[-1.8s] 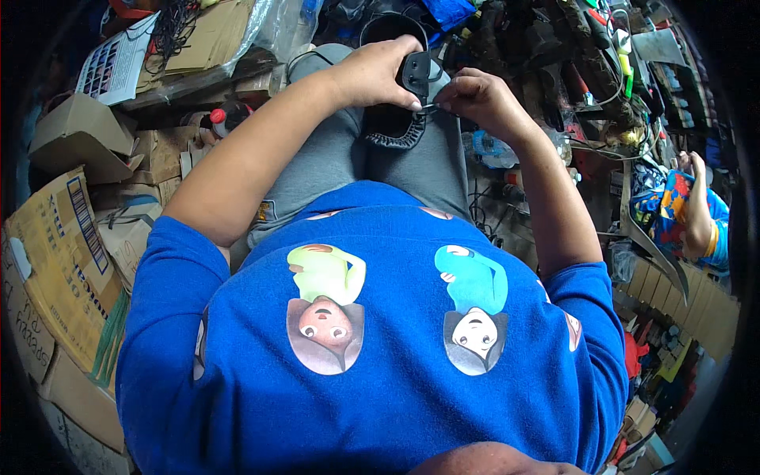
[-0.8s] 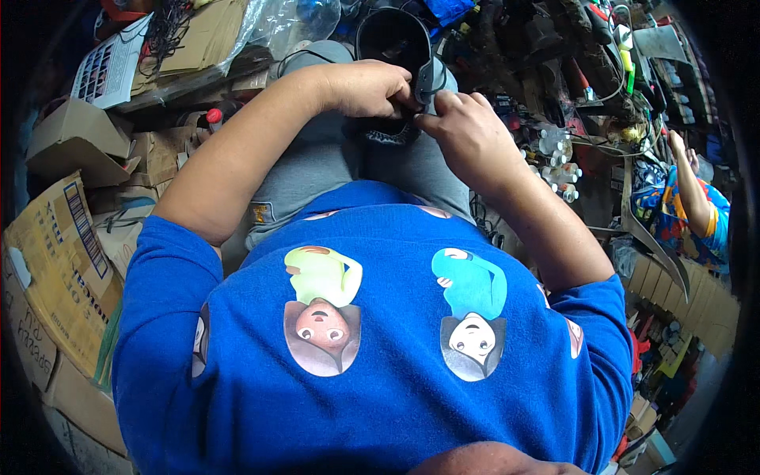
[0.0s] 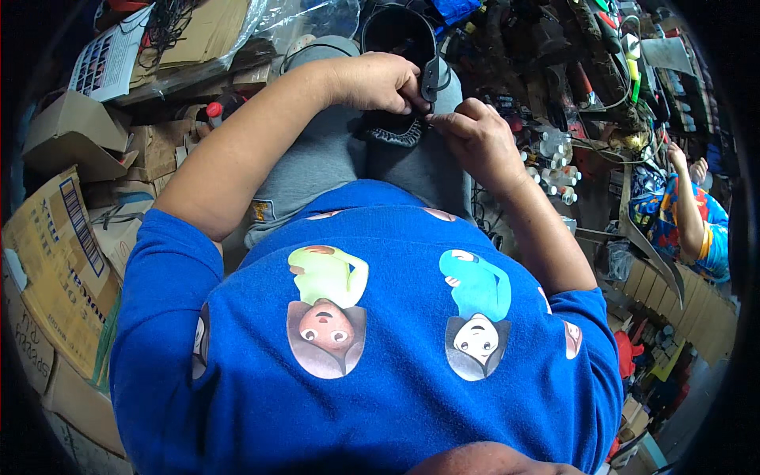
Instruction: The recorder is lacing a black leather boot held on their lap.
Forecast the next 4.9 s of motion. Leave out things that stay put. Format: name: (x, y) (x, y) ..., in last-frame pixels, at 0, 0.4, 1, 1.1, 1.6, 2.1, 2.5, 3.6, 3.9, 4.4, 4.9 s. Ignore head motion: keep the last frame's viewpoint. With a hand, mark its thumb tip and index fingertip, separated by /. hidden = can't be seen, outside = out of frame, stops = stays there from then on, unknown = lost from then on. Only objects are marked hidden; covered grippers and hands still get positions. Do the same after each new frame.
black lacing cord: (445, 83) (448, 85) (445, 73) (306, 83) (394, 104) (337, 82) (450, 114) (441, 120) (442, 119) (438, 114) (336, 61)
left hand: (402, 113)/(418, 108) (396, 114)/(414, 108) (409, 94)/(421, 77) (404, 93)/(418, 68) (297, 117)/(297, 110) (277, 14)/(267, 46) (356, 56)/(352, 21) (414, 93)/(418, 84) (418, 92)/(423, 86) (417, 100)/(429, 89) (254, 2)/outside
right hand: (449, 133)/(434, 122) (444, 137)/(432, 123) (432, 116)/(428, 112) (431, 119)/(430, 113) (509, 124)/(496, 116) (474, 151)/(483, 157) (503, 99)/(489, 93) (465, 129)/(450, 112) (459, 124)/(448, 110) (456, 118)/(442, 106) (448, 123)/(438, 108)

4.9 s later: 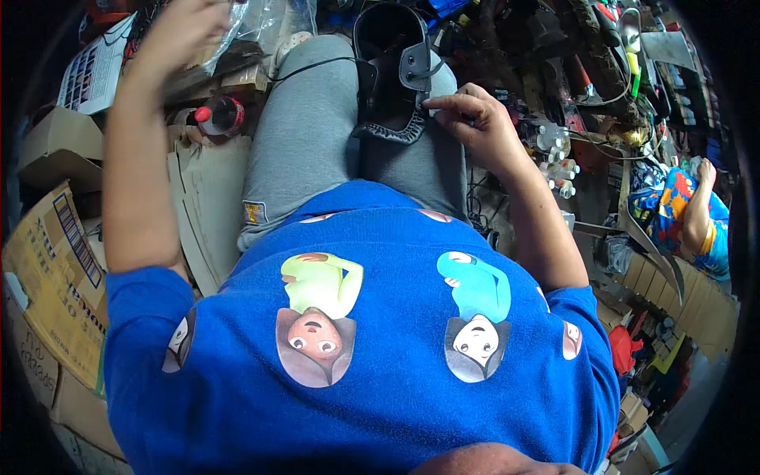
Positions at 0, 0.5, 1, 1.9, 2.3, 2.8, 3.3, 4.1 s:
black lacing cord: (321, 62) (315, 108) (399, 102) (411, 103) (409, 105) (419, 108) (439, 118) (418, 100)
left hand: (234, 5)/outside (267, 87)/(292, 64) (369, 100)/(387, 95) (387, 100)/(398, 96) (388, 108)/(391, 94) (399, 106)/(393, 95) (393, 102)/(395, 99) (374, 110)/(383, 101)
right hand: (440, 122)/(429, 107) (437, 137)/(420, 113) (457, 127)/(426, 105) (449, 122)/(423, 104) (429, 118)/(423, 100) (425, 113)/(434, 110) (453, 128)/(454, 123) (449, 111)/(442, 108)

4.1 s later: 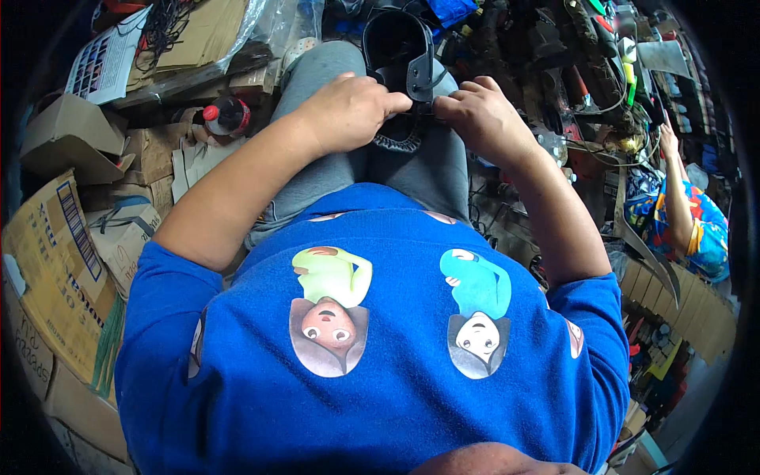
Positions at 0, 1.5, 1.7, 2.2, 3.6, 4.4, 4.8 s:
black lacing cord: (423, 107) (312, 59) (312, 59) (311, 60) (447, 118) (344, 88) (342, 104)
left hand: (381, 115)/(390, 107) (419, 99)/(424, 65) (411, 105)/(414, 87) (409, 109)/(420, 100) (376, 117)/(389, 83) (306, 80)/(296, 83) (291, 21)/(282, 57)
right hand: (453, 117)/(446, 114) (457, 109)/(446, 100) (451, 112)/(442, 104) (441, 122)/(435, 111) (475, 119)/(469, 123) (465, 139)/(477, 151) (478, 158)/(483, 169)

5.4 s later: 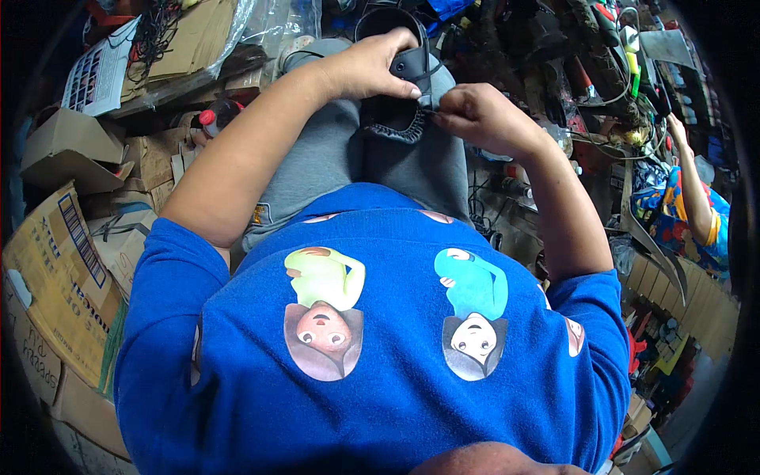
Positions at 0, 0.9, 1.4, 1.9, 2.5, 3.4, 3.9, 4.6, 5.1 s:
black leather boot: (392, 76) (393, 66) (397, 72) (422, 72) (447, 74) (450, 71) (444, 70) (406, 70) (402, 71)
black lacing cord: (430, 112) (445, 111) (440, 112) (462, 115) (476, 104) (483, 103) (474, 97) (317, 35) (408, 89)
small metal awl: hidden (476, 98) (435, 103) (461, 103) hidden hidden hidden hidden hidden
left hand: (417, 92)/(419, 56) (414, 93)/(420, 76) (404, 86)/(408, 77) (445, 85)/(448, 83) (457, 87)/(469, 94) (468, 95)/(473, 95) (461, 95)/(468, 91) outside (375, 95)/(385, 85)
right hand: (440, 121)/(455, 121) (487, 125)/(488, 128) (459, 119)/(446, 104) (477, 122)/(467, 106) (491, 124)/(484, 113) (492, 119)/(488, 110) (481, 115)/(473, 108) (442, 111)/(435, 98) (452, 119)/(437, 100)

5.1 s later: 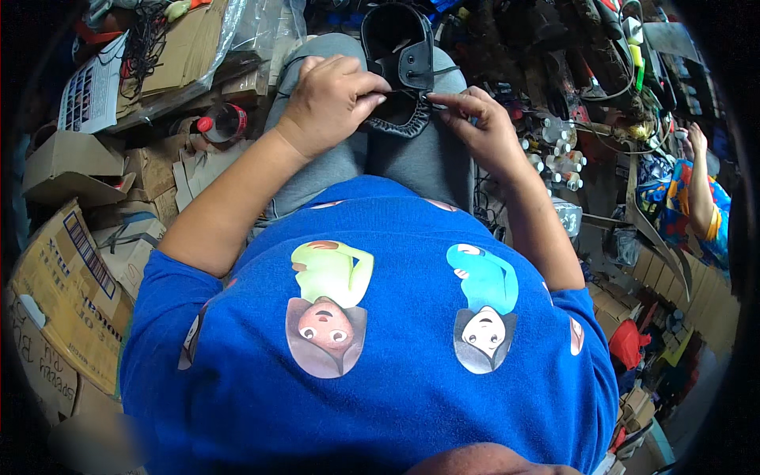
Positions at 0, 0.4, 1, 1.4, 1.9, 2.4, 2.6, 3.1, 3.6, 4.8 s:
black lacing cord: (401, 91) (406, 92) (406, 92) (405, 95) (423, 96) (432, 105) (450, 111) (436, 95) (387, 82) (302, 52)
left hand: (369, 97)/(379, 87) (376, 90)/(387, 86) (377, 89)/(386, 83) (385, 101)/(391, 92) (408, 96)/(402, 82) (393, 89)/(390, 87) (400, 90)/(398, 89) (396, 97)/(395, 92) (337, 81)/(342, 74) (408, 87)/(411, 67)
right hand: (449, 118)/(433, 99) (459, 107)/(432, 94) (454, 108)/(432, 94) (441, 115)/(431, 98) (431, 98)/(429, 91) (447, 111)/(451, 108) (475, 119)/(477, 118) (456, 100)/(453, 90) (473, 75)/(470, 78) (453, 92)/(449, 87)

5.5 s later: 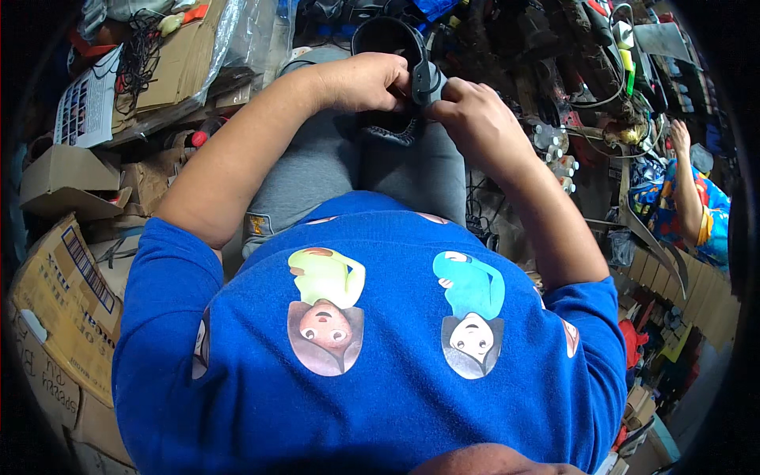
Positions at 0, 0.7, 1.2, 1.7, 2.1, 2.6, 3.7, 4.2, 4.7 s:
black leather boot: (391, 83) (389, 79) (387, 80) (387, 80) (386, 81) (388, 80) (397, 84) (407, 82) (408, 82)
black lacing cord: (299, 64) (429, 110) (436, 112) (334, 95) (422, 107) (440, 118) (441, 99) (450, 109) (451, 116)
left hand: (396, 108)/(409, 103) (380, 110)/(381, 78) (329, 11)/(325, 56) (265, 25)/(266, 53) (411, 90)/(403, 58) (408, 94)/(410, 86) (424, 91)/(432, 85) (427, 91)/(444, 93) (433, 96)/(441, 98)
right hand: (446, 114)/(431, 112) (443, 116)/(441, 115) (459, 124)/(466, 129) (481, 137)/(478, 144) (430, 100)/(437, 108) (467, 125)/(470, 125) (467, 103)/(455, 96) (476, 101)/(465, 95) (469, 110)/(460, 104)

